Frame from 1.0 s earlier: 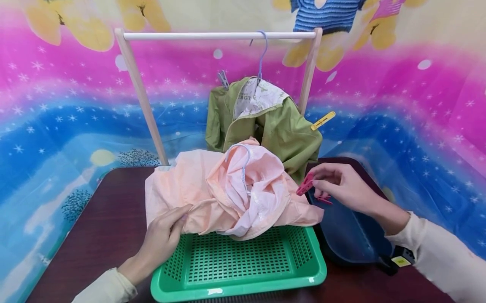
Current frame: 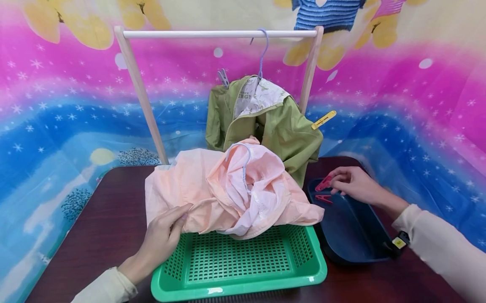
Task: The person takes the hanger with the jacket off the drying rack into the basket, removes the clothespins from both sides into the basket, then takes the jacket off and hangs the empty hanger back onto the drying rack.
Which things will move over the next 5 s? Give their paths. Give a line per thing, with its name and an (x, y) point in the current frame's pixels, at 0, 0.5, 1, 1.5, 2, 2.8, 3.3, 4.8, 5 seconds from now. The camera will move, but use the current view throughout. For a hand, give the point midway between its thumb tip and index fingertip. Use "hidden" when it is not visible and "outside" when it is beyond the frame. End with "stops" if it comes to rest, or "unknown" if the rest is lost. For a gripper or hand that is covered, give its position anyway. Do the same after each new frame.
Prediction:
red clothespin: (324, 183) (322, 194) (319, 197) (322, 198) stops
left hand: (190, 211) (191, 210) (190, 211) (190, 210) (190, 211) (190, 211) (191, 211) (214, 210) (209, 208)
right hand: (332, 180) (326, 191) (325, 196) (332, 205) (334, 209) (335, 208) (333, 198) (268, 201) (266, 201)

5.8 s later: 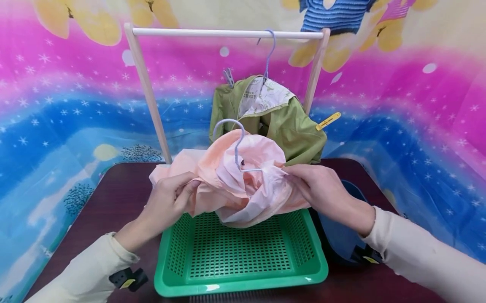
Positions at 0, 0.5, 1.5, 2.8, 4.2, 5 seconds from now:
peach and light blue jacket: (232, 180) (239, 176) (247, 172) (229, 191) (234, 199) (235, 198)
pale lavender wire hanger: (242, 171) (227, 164) (209, 155) (228, 174) (235, 183) (236, 175)
left hand: (201, 190) (188, 179) (171, 171) (190, 191) (198, 191) (194, 178)
right hand: (286, 175) (307, 168) (325, 149) (277, 230) (282, 192) (289, 187)

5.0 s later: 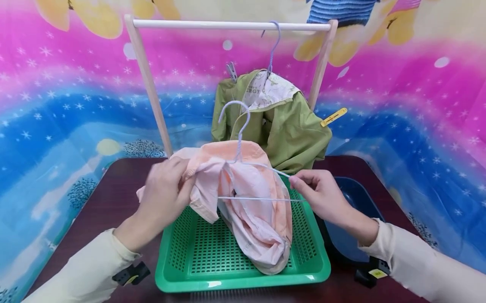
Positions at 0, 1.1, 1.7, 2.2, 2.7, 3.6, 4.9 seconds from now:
peach and light blue jacket: (237, 195) (233, 187) (232, 201) (228, 206) (228, 210) stops
pale lavender wire hanger: (238, 173) (302, 110) (296, 117) (282, 125) (273, 131) (258, 128) (213, 91)
left hand: (195, 175) (183, 129) (238, 210) (228, 253) (229, 253) (214, 201) (185, 173)
right hand: (293, 185) (344, 150) (338, 153) (327, 157) (323, 160) (305, 148) (261, 113)

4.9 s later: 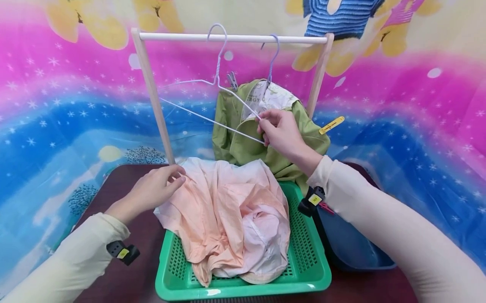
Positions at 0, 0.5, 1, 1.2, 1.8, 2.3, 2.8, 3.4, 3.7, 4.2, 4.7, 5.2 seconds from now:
peach and light blue jacket: (228, 216) (228, 216) (228, 216) (228, 216) (228, 216) (228, 216) (228, 216) (226, 216) (225, 217) (229, 212) (240, 208) (236, 217)
pale lavender wire hanger: (215, 98) (195, 80) (180, 84) (180, 97) stops
left hand: (187, 178) (189, 175) (192, 174) (192, 175) (192, 176) (185, 176) (174, 175) (172, 181) (173, 187) (181, 165) (222, 156) (244, 227)
right hand: (261, 120) (240, 99) (225, 97) (224, 106) (228, 113) (245, 121) (259, 152) (266, 176) (266, 179) (269, 187) (272, 187) (270, 219)

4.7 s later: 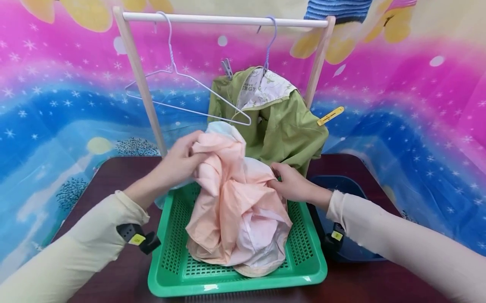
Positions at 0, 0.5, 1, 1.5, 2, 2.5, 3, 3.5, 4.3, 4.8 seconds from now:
peach and light blue jacket: (235, 204) (231, 212) (231, 213) (229, 213) (229, 213) (229, 213) (229, 211) (231, 208) (233, 219) (233, 218)
left hand: (215, 150) (239, 222) (234, 219) (191, 168) (182, 173) (189, 177) (182, 173) (183, 147) (232, 230) (217, 211)
right hand: (268, 181) (265, 214) (266, 214) (260, 170) (255, 169) (255, 170) (256, 163) (249, 151) (250, 226) (254, 199)

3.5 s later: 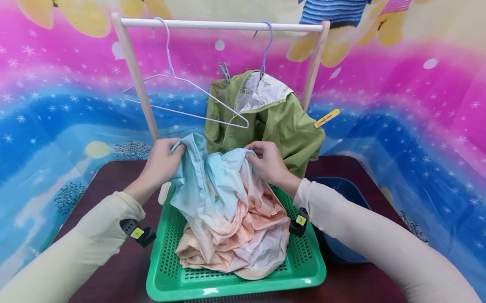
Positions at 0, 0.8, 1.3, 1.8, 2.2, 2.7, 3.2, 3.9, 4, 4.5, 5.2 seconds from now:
peach and light blue jacket: (229, 210) (232, 221) (232, 221) (232, 221) (232, 220) (231, 217) (228, 213) (233, 231) (233, 231) (231, 237) (233, 241)
left hand: (182, 150) (231, 232) (215, 213) (199, 165) (204, 168) (203, 161) (205, 153) (233, 217) (235, 224) (227, 225) (227, 242)
right hand: (247, 153) (249, 228) (252, 200) (243, 161) (238, 167) (238, 157) (234, 156) (257, 221) (256, 220) (242, 224) (246, 238)

